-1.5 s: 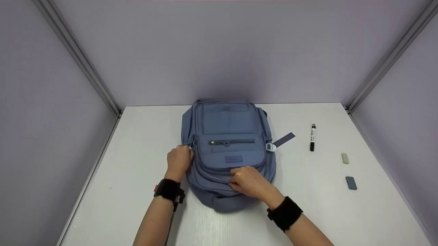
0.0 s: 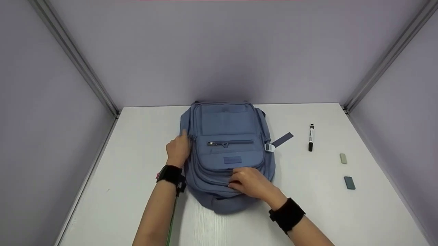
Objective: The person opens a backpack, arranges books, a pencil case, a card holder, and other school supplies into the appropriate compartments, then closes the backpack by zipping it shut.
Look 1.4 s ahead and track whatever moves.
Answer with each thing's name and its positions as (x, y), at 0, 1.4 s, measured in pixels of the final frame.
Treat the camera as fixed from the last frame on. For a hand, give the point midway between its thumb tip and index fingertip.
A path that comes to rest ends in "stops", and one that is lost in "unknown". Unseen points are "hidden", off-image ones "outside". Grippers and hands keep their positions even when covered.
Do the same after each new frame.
right hand: (228, 186) (231, 164)

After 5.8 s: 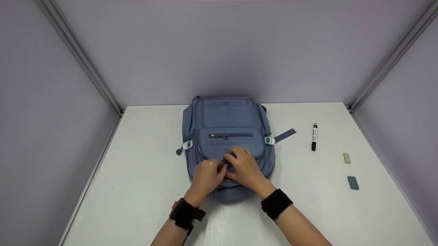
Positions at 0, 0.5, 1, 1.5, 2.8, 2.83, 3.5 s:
left hand: (223, 168) (220, 161) (217, 160) (216, 162) stops
right hand: (222, 164) (224, 164) (225, 165) (235, 166) (265, 159) (266, 158) (267, 144)

